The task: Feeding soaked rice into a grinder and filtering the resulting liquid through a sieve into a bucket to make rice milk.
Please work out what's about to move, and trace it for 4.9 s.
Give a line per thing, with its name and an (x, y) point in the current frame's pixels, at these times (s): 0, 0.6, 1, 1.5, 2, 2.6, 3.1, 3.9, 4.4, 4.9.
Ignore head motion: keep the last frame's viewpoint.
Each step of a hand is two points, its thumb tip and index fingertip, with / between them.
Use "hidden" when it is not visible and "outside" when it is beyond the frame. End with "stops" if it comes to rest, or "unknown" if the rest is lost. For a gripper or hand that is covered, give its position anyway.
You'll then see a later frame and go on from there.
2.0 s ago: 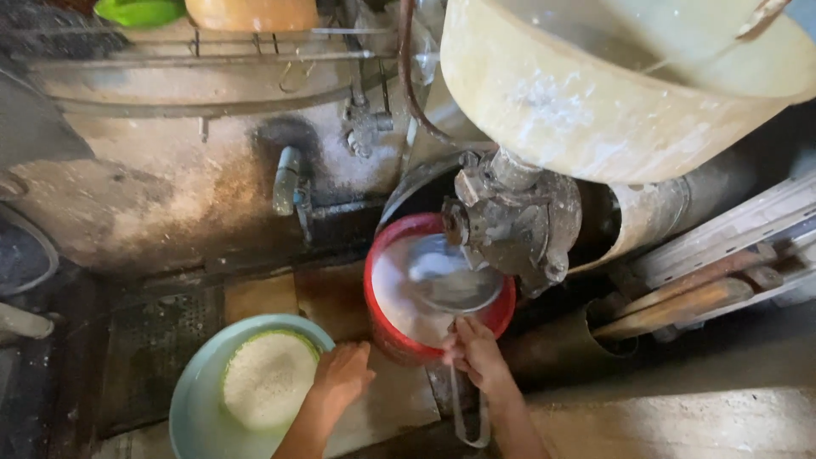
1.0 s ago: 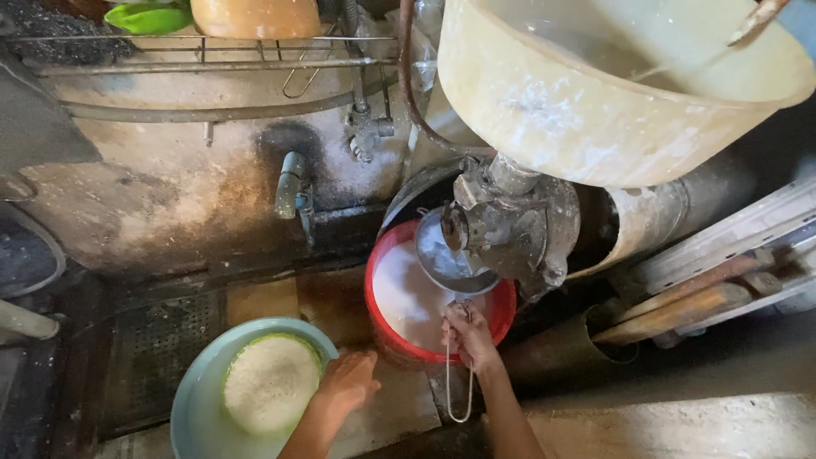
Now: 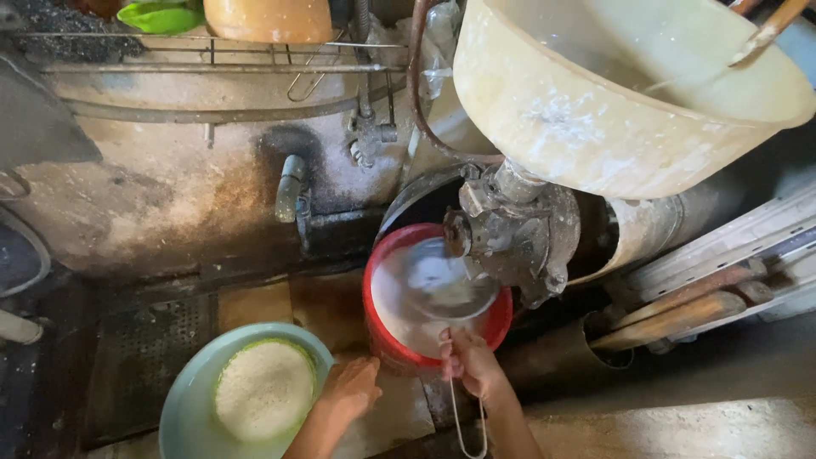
left hand: (375, 389)/(372, 385) (370, 391)/(367, 382) (373, 388)/(369, 374) (369, 387)/(366, 379) (373, 388)/(368, 380) (373, 392)/(367, 385) (368, 389)/(366, 381) (373, 388)/(370, 375) (371, 387)/(365, 377) (375, 382)/(374, 365)

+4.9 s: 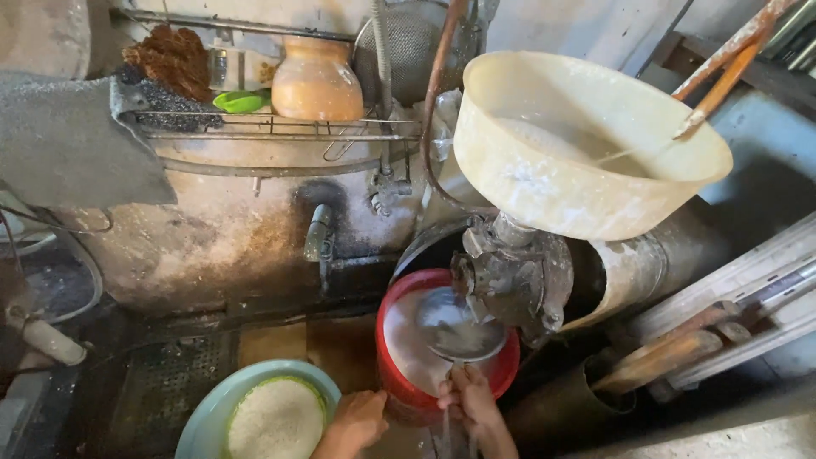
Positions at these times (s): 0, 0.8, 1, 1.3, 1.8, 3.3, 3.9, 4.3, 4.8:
left hand: (382, 422)/(382, 406) (389, 426)/(384, 411) (385, 425)/(379, 410) (383, 425)/(377, 414) (385, 427)/(376, 415) (386, 427)/(386, 407) (391, 432)/(390, 411) (383, 428)/(378, 415) (425, 330)/(427, 320)
right hand: (453, 365)/(449, 377) (456, 369)/(455, 379) (459, 361)/(456, 371) (458, 362)/(451, 376) (462, 364)/(458, 377) (465, 361)/(459, 375) (474, 379)/(470, 393) (470, 359)/(463, 375) (465, 361)/(458, 373)

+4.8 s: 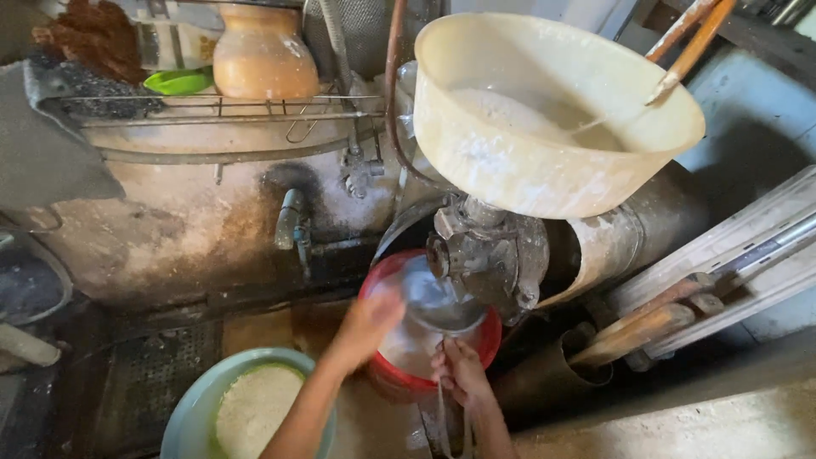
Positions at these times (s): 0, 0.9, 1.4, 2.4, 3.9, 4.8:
metal sieve with wire handle: (445, 303) (450, 303) (455, 302) (452, 307) (425, 300) (454, 309)
left hand: (400, 310)/(404, 300) (455, 211)/(441, 212) (457, 206)/(434, 213) (450, 198)/(452, 205) (369, 362)/(377, 354) (365, 350)/(367, 343)

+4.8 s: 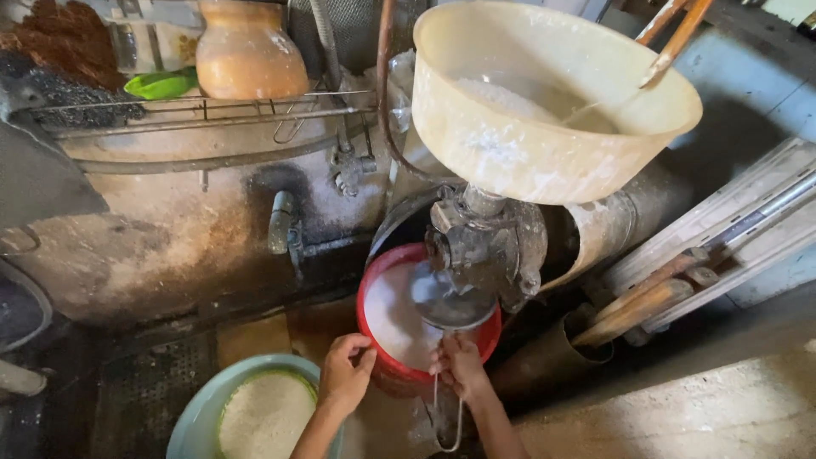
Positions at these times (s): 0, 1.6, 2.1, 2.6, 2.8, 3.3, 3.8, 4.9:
metal sieve with wire handle: (454, 302) (440, 303) (439, 310) (438, 317) (455, 316) (450, 303) (460, 308) (449, 307)
left hand: (370, 351)/(371, 343) (339, 349)/(348, 358) unknown
right hand: (446, 331)/(440, 346) (402, 334)/(403, 331) unknown

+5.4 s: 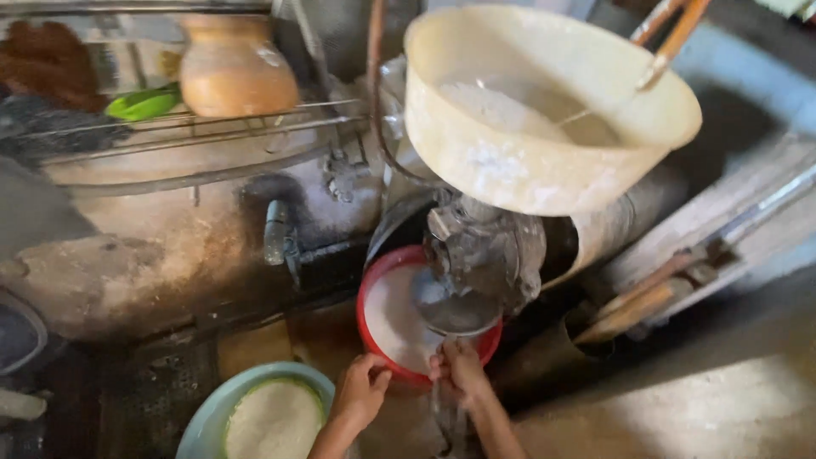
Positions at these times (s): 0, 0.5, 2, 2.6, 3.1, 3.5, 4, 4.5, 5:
left hand: (387, 373)/(388, 370) (387, 374)/(386, 368) (400, 282)/(373, 265) (399, 284)/(372, 267) (400, 284)/(373, 266) (396, 279)/(370, 264) (416, 281)/(415, 272) (386, 273)/(384, 263) (382, 273)/(381, 265)
right hand: (446, 341)/(440, 350) (440, 342)/(440, 356) (444, 346)/(438, 367) (447, 344)/(444, 358) (447, 342)/(444, 355) (456, 338)/(449, 354) (454, 340)/(451, 357) (455, 339)/(453, 355) (450, 342)/(448, 359)

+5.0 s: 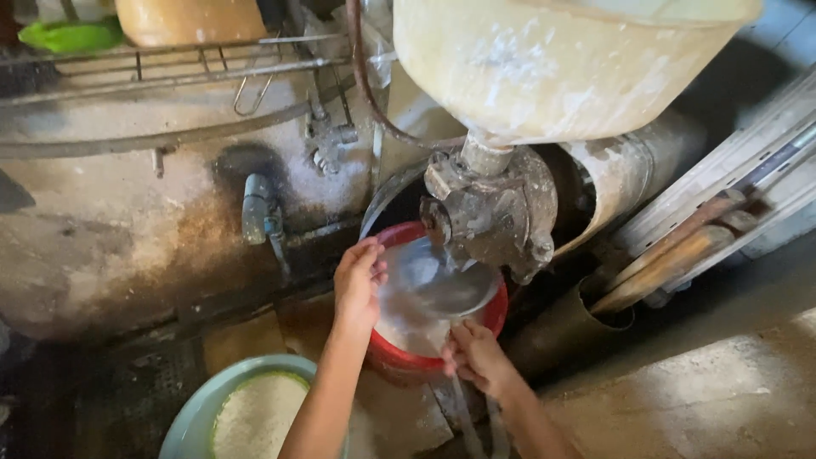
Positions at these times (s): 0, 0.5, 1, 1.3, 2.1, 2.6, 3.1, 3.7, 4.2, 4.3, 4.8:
metal sieve with wire handle: (445, 282) (430, 271) (443, 274) (441, 276) (448, 275) (443, 272) (437, 270) (455, 275) (447, 279) (461, 274) (450, 274)
left hand: (376, 249)/(374, 242) (382, 259)/(379, 250) (421, 283)/(422, 250) (412, 273)/(404, 258) (435, 267)/(424, 261) (377, 286)/(375, 279) outside outside (491, 11)/outside (399, 67)/(400, 48) outside
right hand: (453, 323)/(451, 340) (447, 308)/(442, 326) (441, 310)/(442, 328) (443, 309)/(445, 330) (448, 309)/(453, 329) (448, 310)/(448, 329) (441, 304)/(436, 323) (446, 307)/(443, 324) (456, 322)/(450, 330) (465, 318)/(460, 326) (463, 324)/(461, 338)

